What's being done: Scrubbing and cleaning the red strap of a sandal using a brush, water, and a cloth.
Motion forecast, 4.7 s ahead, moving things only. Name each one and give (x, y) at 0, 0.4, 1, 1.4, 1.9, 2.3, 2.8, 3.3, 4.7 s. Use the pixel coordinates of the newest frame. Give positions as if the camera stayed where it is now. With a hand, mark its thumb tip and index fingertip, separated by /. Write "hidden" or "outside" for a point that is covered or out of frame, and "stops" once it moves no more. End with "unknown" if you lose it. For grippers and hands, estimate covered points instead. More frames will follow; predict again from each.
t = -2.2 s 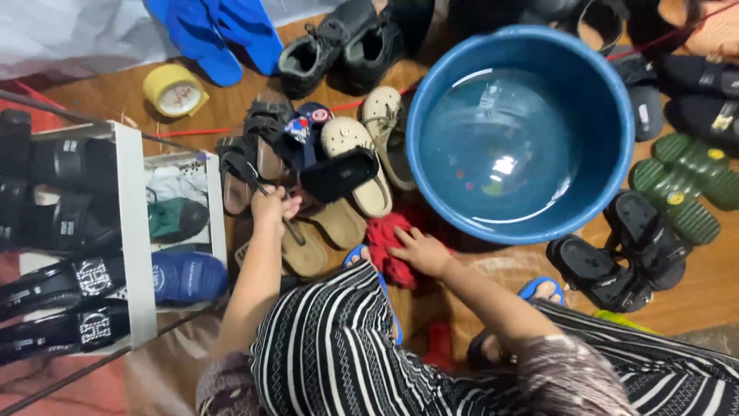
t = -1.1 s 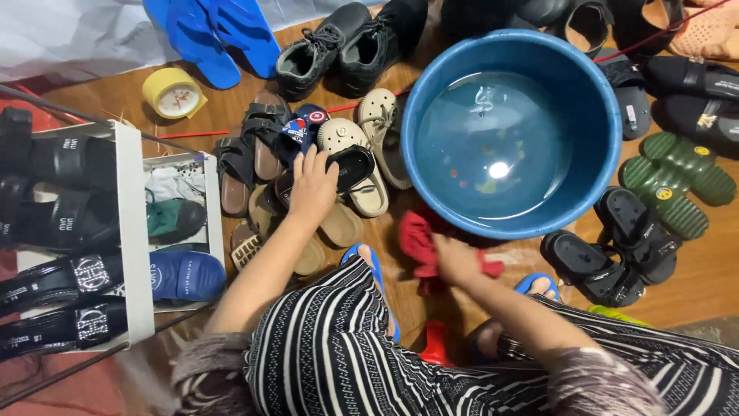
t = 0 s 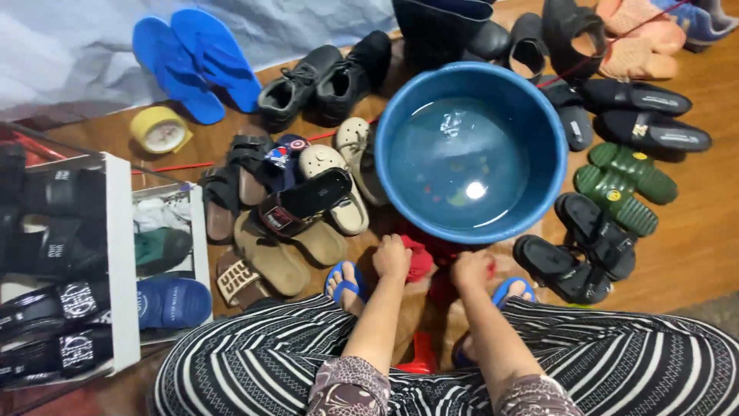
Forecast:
red cloth: (418, 261) (399, 242) (361, 201) (382, 211) (370, 212) (386, 237) (403, 300) (387, 256) (489, 260)
left hand: (408, 251)/(396, 242) (369, 247)/(369, 247) (395, 253)/(375, 231) (401, 257)/(386, 236) (400, 261)/(385, 234) (391, 253)/(375, 236) (395, 285)/(394, 283) (385, 246)/(379, 251) (471, 283)/(462, 253)
right hand: (466, 262)/(467, 264) (385, 230)/(382, 209) (356, 202)/(369, 178) (377, 232)/(375, 198) (367, 212)/(373, 200) (369, 224)/(378, 206) (395, 257)/(400, 254) (393, 270)/(388, 254) (513, 245)/(551, 266)

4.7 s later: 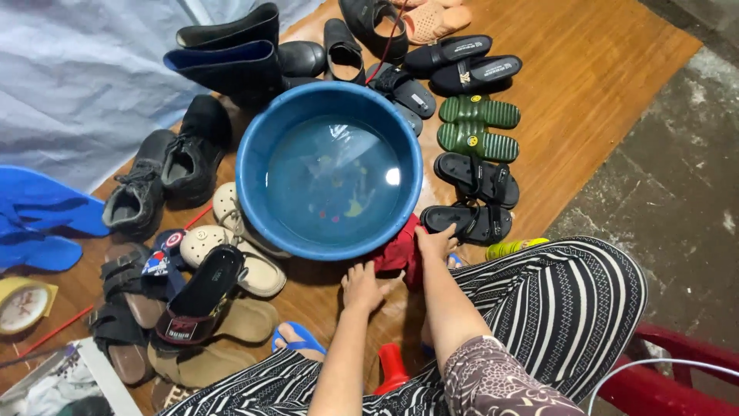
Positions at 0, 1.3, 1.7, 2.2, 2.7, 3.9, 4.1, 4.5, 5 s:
red cloth: (401, 252) (407, 253) (407, 253) (402, 247) (430, 201) (490, 154) (488, 173) (445, 196) (387, 275)
black two-strap sandal: (477, 179) (493, 132) (489, 134) (455, 104) stops
black two-strap sandal: (465, 223) (465, 154) (459, 152) (440, 142) stops
left hand: (391, 287)/(371, 263) (387, 280)/(375, 280) (392, 275)/(379, 269) (392, 266)/(385, 264) (404, 274)/(398, 257) (402, 284)/(387, 264) (407, 283)/(391, 267) (406, 281)/(397, 279) (350, 252)/(334, 229)
right hand: (414, 226)/(454, 225) (489, 149)/(519, 147) (465, 136)/(482, 138) (420, 180)/(431, 177) (425, 178)/(452, 166) (491, 154)/(490, 142) (496, 169)/(504, 167) (446, 198)/(459, 195) (364, 287)/(370, 271)

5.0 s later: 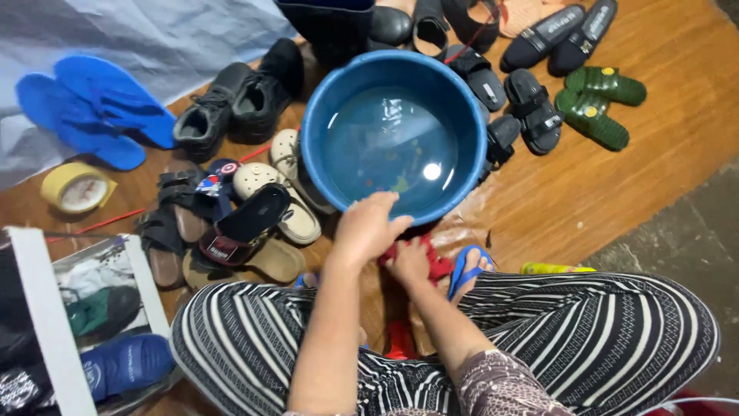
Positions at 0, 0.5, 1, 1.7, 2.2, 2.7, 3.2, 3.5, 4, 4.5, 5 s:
red cloth: (421, 257) (358, 265) (337, 305) (315, 364) (279, 396) stops
black slide sandal with red-trimmed strap: (245, 225) (245, 225) (245, 225) (245, 225) (245, 225) (245, 225) (245, 225) (248, 236) (252, 232) (220, 178) (248, 154)
dark toothbrush: hidden hidden hidden hidden hidden hidden (288, 201) (270, 196) (345, 195) (374, 193) (343, 181)
left hand: (406, 221)/(396, 197) (258, 233)/(251, 207) (126, 248)/(129, 232) (136, 227)/(109, 208) (116, 253)/(96, 235) (108, 267)/(103, 250) (164, 237)/(152, 213) (234, 246)/(228, 240) (227, 272)/(224, 270) (221, 206)/(212, 202) (185, 142)/(211, 144)
right hand: (391, 262)/(401, 249) (381, 255)/(377, 240) (371, 292)/(363, 279) (349, 301)/(341, 285) (298, 245)/(300, 241) (279, 229)/(287, 237) (274, 201)/(283, 211) (247, 190)/(248, 207) (346, 212)/(342, 197) (382, 206)/(385, 198) (361, 207)/(353, 186)

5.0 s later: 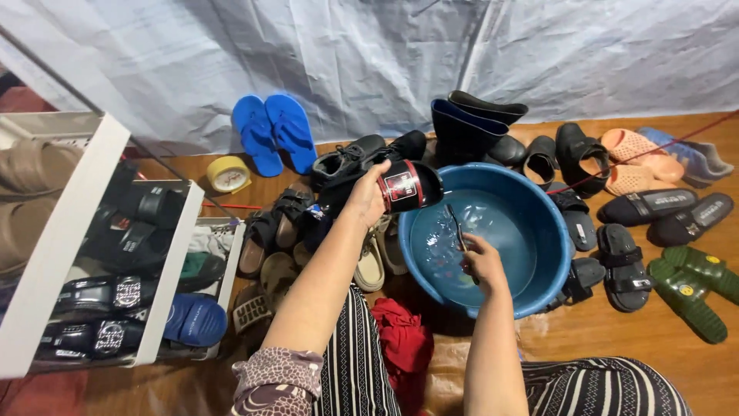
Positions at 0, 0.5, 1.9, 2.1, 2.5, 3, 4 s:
dark toothbrush: (458, 231) (444, 212) (454, 207) (469, 203) (465, 199) (473, 202) (442, 208)
left hand: (389, 160)/(396, 168) (412, 208)/(418, 188) (427, 210)/(420, 208) (430, 208)/(420, 208) (431, 208)/(420, 206) (429, 197)/(425, 190) (406, 199)/(400, 163)
right hand: (467, 255)/(464, 238) (449, 241)/(443, 213) (458, 237)/(454, 210) (472, 235)/(471, 209) (469, 229)/(469, 205) (475, 229)/(479, 210) (450, 236)/(444, 212)

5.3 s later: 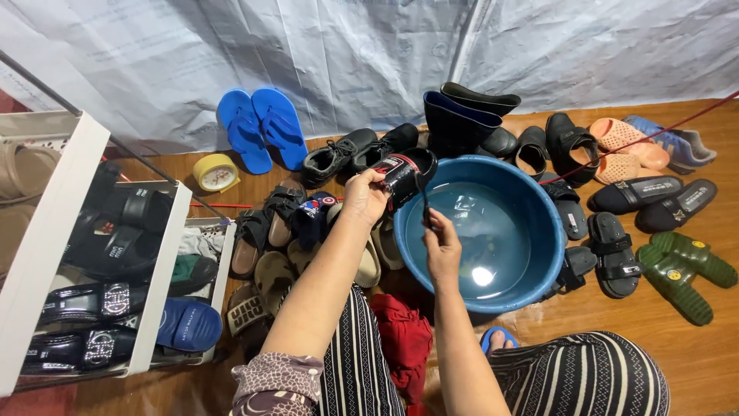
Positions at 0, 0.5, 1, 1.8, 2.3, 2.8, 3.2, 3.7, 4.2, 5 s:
black slide sandal with red-trimmed strap: (396, 178) (399, 177) (392, 175) (372, 174) (369, 174) (379, 180) (367, 171) (370, 172) (379, 177) (391, 160)
dark toothbrush: (425, 203) (413, 218) (425, 206) (455, 257) (476, 205) (448, 207) (436, 217) (442, 213) (438, 219) (463, 199)
left hand: (385, 174)/(372, 174) (388, 174)/(375, 172) (390, 169)/(382, 162) (404, 184)/(393, 168) (399, 183)/(393, 167) (404, 196)/(405, 181) (395, 185)/(394, 166) (400, 186)/(396, 164) (407, 192)/(407, 170) (416, 194)/(419, 170)
right hand: (428, 231)/(431, 209) (410, 235)/(416, 216) (427, 228)/(430, 210) (463, 273)/(458, 271) (482, 237)/(481, 214) (465, 233)/(454, 211) (456, 241)/(445, 221) (461, 240)/(451, 218) (455, 242)/(444, 221) (465, 233)/(464, 208)

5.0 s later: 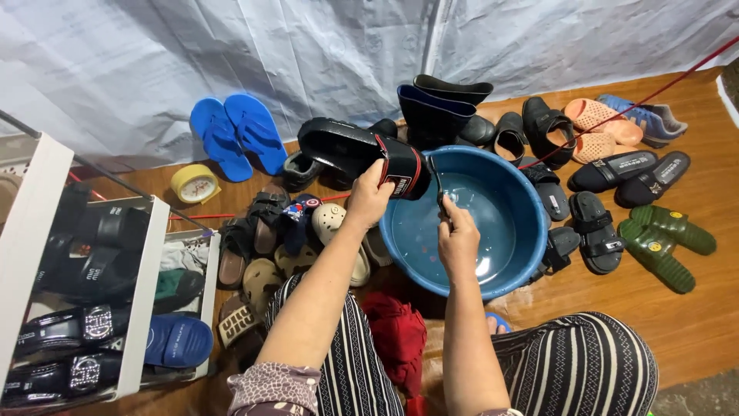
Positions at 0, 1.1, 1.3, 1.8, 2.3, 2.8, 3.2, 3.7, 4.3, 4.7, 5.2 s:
black slide sandal with red-trimmed strap: (365, 156) (370, 151) (385, 156) (436, 184) (469, 184) (456, 187) (427, 182) (419, 180) (430, 180) (428, 179) (424, 176)
dark toothbrush: (440, 188) (449, 189) (465, 181) (425, 198) (477, 191) (475, 190) (458, 197) (478, 191) (464, 190) (469, 193) (460, 189)
left hand: (393, 188)/(394, 163) (400, 184)/(401, 164) (406, 195)/(411, 174) (414, 222)/(416, 223) (424, 202)/(403, 192) (422, 183)/(419, 180) (409, 176)/(402, 167) (403, 177)/(397, 165) (425, 185)/(418, 175) (437, 205)/(436, 197) (430, 199)/(429, 191)
right hand: (444, 221)/(441, 197) (454, 222)/(454, 203) (458, 211)/(470, 186) (429, 229)/(427, 215) (455, 209)/(460, 206) (450, 213)/(453, 202) (464, 210)/(461, 194) (477, 218)/(482, 203) (468, 212)/(473, 196) (474, 214)/(477, 196) (464, 213)/(467, 196)

